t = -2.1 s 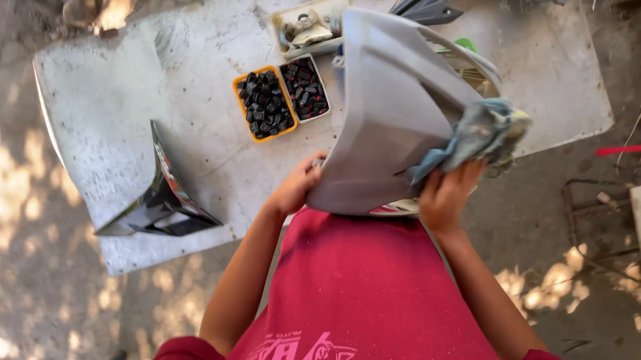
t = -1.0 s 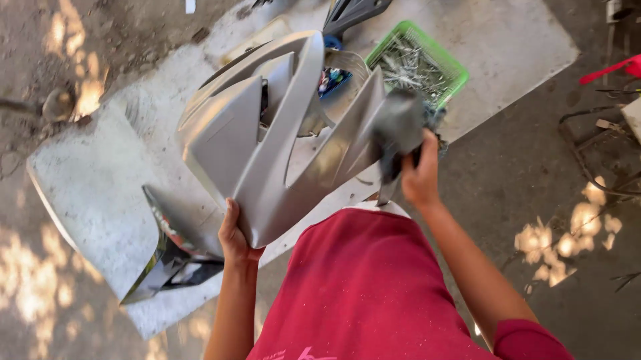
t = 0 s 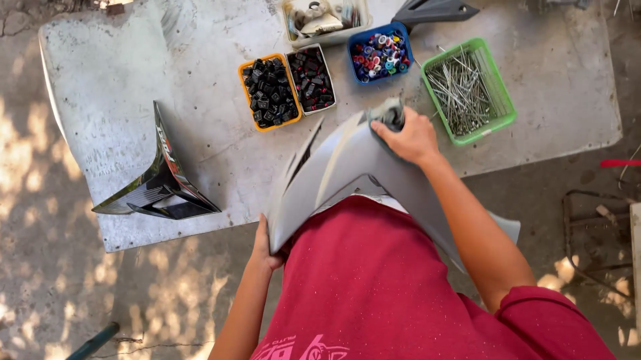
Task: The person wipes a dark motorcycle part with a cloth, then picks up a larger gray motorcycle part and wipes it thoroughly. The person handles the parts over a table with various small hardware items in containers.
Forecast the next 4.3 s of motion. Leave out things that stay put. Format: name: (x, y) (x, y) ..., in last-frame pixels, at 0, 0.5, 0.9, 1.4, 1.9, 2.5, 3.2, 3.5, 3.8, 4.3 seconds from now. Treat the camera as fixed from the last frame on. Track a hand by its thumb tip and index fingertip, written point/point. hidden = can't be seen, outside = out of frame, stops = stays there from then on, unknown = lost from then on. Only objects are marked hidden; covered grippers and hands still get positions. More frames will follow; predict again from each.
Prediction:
large gray motorcycle fairing: (366, 160) (360, 151) (364, 143) (342, 137) (356, 136) (370, 141) (395, 163) (400, 175) (393, 168) (373, 163)
blue-gray wiping cloth: (391, 116) (380, 105) (358, 110) (354, 96) (372, 95) (416, 129) (504, 234) (423, 166) (494, 212) (419, 164)
left hand: (261, 208)/(283, 224) (294, 197)/(273, 203) (297, 205)/(279, 180) (286, 209)/(273, 185) (325, 187)/(292, 151) (335, 168)/(316, 133) (364, 170)/(376, 135) (372, 175)/(388, 150) (364, 176)/(362, 133) (299, 160)/(291, 168)
right hand: (373, 125)/(395, 125) (370, 121)/(391, 119) (333, 150)/(334, 138) (342, 109)/(352, 100) (349, 121)/(351, 100) (394, 137)/(412, 128) (467, 229)/(490, 230) (382, 189)/(402, 171) (470, 219)/(493, 211) (397, 169)/(416, 158)

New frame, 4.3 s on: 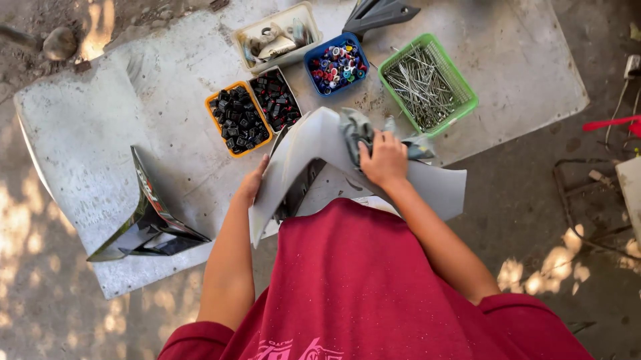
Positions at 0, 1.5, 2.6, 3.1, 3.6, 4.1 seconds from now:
large gray motorcycle fairing: (340, 150) (298, 146) (126, 155) (37, 133) (24, 116) outside
blue-gray wiping cloth: (379, 138) (368, 123) (270, 85) (154, 88) (159, 115) (124, 119)
left hand: (269, 157)/(265, 169) (198, 171)/(222, 179) (23, 252)/(44, 242) outside outside (28, 124)/(6, 126)
right hand: (359, 146)/(375, 133) (385, 149)/(360, 142) (277, 107)/(251, 89) (173, 114)/(164, 98) (134, 116)/(143, 96) (113, 97)/(117, 109)

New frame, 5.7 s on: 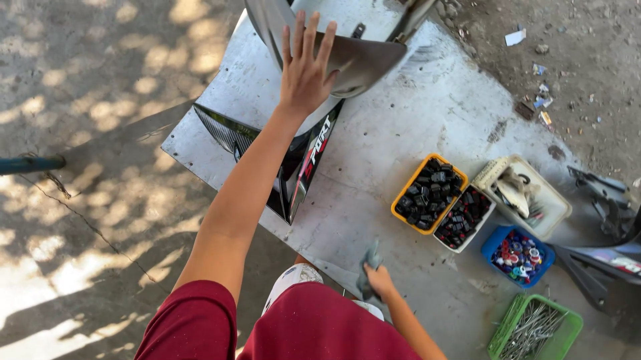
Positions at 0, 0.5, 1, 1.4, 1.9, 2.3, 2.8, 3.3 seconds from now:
large gray motorcycle fairing: (335, 45) outside outside outside outside outside hidden hidden
blue-gray wiping cloth: (370, 272) (395, 302) (464, 321) (524, 342) (521, 288) (537, 274) (531, 274) (573, 329)
left hand: (336, 67)/(333, 23) (384, 201)/(379, 175) (463, 328)/(464, 302) (516, 336)/(513, 320) (517, 295)/(512, 283) (516, 287)/(512, 275) (499, 278)/(493, 266) (552, 277)/(550, 246)
right hand: (367, 266)/(366, 270) (395, 295)/(392, 297) (465, 320)/(459, 316) (529, 340)/(523, 338) (534, 278)/(526, 286) (545, 272)/(546, 272) (546, 275)/(537, 271) outside/(598, 341)

